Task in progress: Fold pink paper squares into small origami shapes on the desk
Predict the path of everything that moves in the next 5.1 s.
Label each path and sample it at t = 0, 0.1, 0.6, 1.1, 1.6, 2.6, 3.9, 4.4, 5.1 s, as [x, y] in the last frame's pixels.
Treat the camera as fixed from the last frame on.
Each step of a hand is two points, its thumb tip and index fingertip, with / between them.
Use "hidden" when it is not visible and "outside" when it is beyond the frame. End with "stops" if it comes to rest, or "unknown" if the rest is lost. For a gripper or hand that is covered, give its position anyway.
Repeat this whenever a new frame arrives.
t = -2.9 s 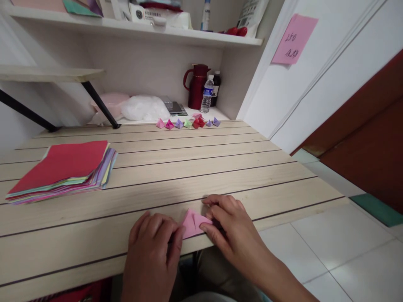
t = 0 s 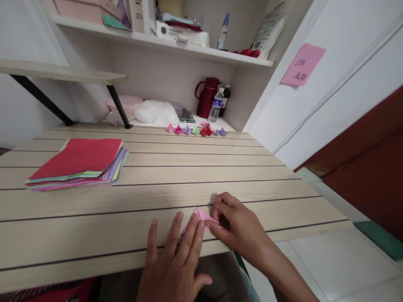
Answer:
pink folded origami paper: [201, 218] [203, 218] [204, 217] [205, 218] [200, 213] [194, 224] [205, 221] [209, 229] [211, 237]
left hand: [204, 261]/[207, 227] [198, 255]/[207, 228] [186, 249]/[206, 228] [182, 252]/[206, 228] [181, 254]/[206, 227] [168, 262]/[186, 232] unknown
right hand: [210, 221]/[217, 224] [211, 220]/[216, 219] [214, 268]/[213, 222] [230, 258]/[228, 223] [200, 255]/[201, 221] [211, 243]/[199, 214] [211, 230]/[200, 236] [230, 208]/[212, 200] [223, 219]/[200, 222]

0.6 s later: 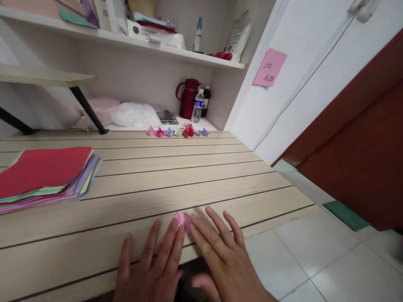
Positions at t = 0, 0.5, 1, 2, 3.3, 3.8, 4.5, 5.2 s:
pink folded origami paper: [183, 222] [185, 224] [181, 219] [174, 232] [177, 230] [181, 237] [181, 246] [182, 244]
left hand: [166, 260]/[187, 234] [161, 264]/[186, 234] [161, 266]/[187, 232] [145, 278]/[165, 241] unknown
right hand: [193, 275]/[191, 227] [210, 262]/[206, 226] [180, 264]/[180, 228] [192, 248]/[178, 220] [180, 240]/[173, 246] [196, 214]/[183, 206] [190, 226]/[171, 231] [183, 231]/[177, 227]

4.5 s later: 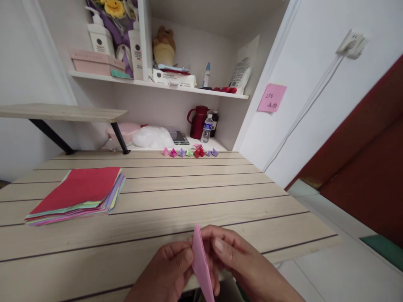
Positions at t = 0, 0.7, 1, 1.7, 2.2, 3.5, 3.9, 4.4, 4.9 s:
pink folded origami paper: [201, 262] [201, 261] [205, 254] [194, 249] [195, 263] [199, 268] [198, 269] [195, 263] [198, 265]
left hand: [197, 249]/[209, 276] [196, 245]/[207, 257] [201, 242]/[206, 247] [179, 261]/[174, 248] [183, 258]/[188, 250] [187, 289]/[197, 271] outside/[194, 275] [175, 288]/[186, 263] [184, 285]/[197, 259]
right hand: [209, 243]/[192, 247] [203, 248]/[195, 244] [204, 258]/[201, 243] [202, 246]/[204, 249] [202, 253]/[200, 253] [208, 293]/[198, 250] [217, 287]/[202, 261] [219, 288]/[200, 266] [219, 287]/[201, 264]

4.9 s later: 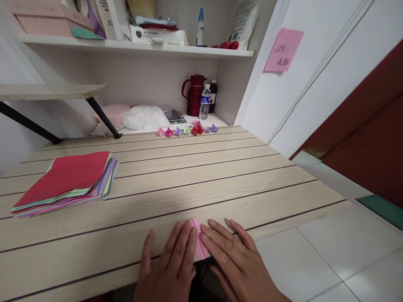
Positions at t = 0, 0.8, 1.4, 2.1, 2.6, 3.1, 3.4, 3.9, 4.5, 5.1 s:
left hand: [185, 259]/[197, 235] [182, 260]/[199, 230] [200, 266]/[199, 236] [193, 250]/[199, 232] [193, 253]/[200, 240] [192, 242]/[196, 240] [191, 242]/[195, 242] [190, 241]/[193, 245] [187, 240]/[191, 239] [186, 234]/[186, 235]
right hand: [221, 259]/[201, 240] [223, 265]/[199, 248] [217, 263]/[201, 235] [216, 242]/[202, 230] [218, 241]/[203, 236] [209, 232]/[209, 234] [211, 229]/[211, 233] [211, 232]/[212, 234] [209, 227]/[207, 226] [205, 220]/[209, 224]

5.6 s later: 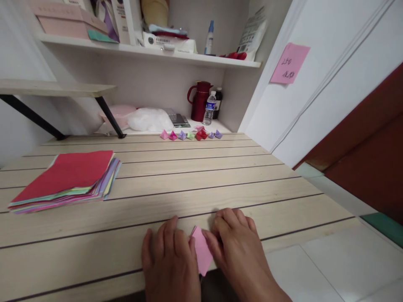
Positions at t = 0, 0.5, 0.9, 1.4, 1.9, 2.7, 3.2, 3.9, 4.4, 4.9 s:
pink folded origami paper: [201, 250] [201, 250] [198, 250] [197, 250] [197, 250] [196, 283] [208, 238] [193, 259] [197, 248] [197, 248]
left hand: [187, 239]/[186, 239] [183, 239]/[188, 239] [169, 245]/[169, 231] unknown
right hand: [208, 228]/[212, 233] [204, 229]/[214, 238] [204, 233]/[213, 237] [218, 242]/[210, 228] [205, 271]/[198, 244] [212, 284]/[203, 291] [210, 242]/[197, 236] outside/[204, 254] [206, 262]/[197, 244] [209, 263]/[197, 238]

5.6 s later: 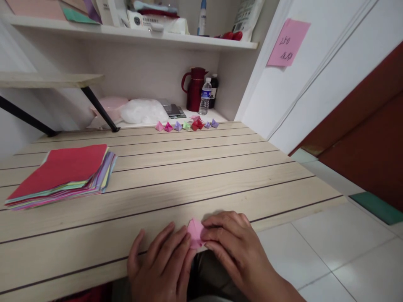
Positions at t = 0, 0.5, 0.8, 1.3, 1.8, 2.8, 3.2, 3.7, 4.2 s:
pink folded origami paper: [196, 234] [197, 235] [197, 238] [197, 238] [197, 237] [194, 228] [193, 225] [194, 221] [195, 219]
left hand: [185, 253]/[193, 240] [184, 252]/[194, 239] [185, 260]/[195, 247] [186, 256]/[192, 245] [189, 256]/[192, 247] [186, 235]/[185, 240] [183, 237]/[188, 232] [183, 225]/[187, 223] [185, 232]/[192, 227]
right hand: [210, 239]/[202, 240] [213, 245]/[202, 239] [217, 246]/[204, 238] [214, 246]/[208, 240] [215, 245]/[205, 227] [200, 224]/[203, 229] [206, 229]/[205, 233] [204, 223]/[205, 227] [206, 228]/[202, 226]

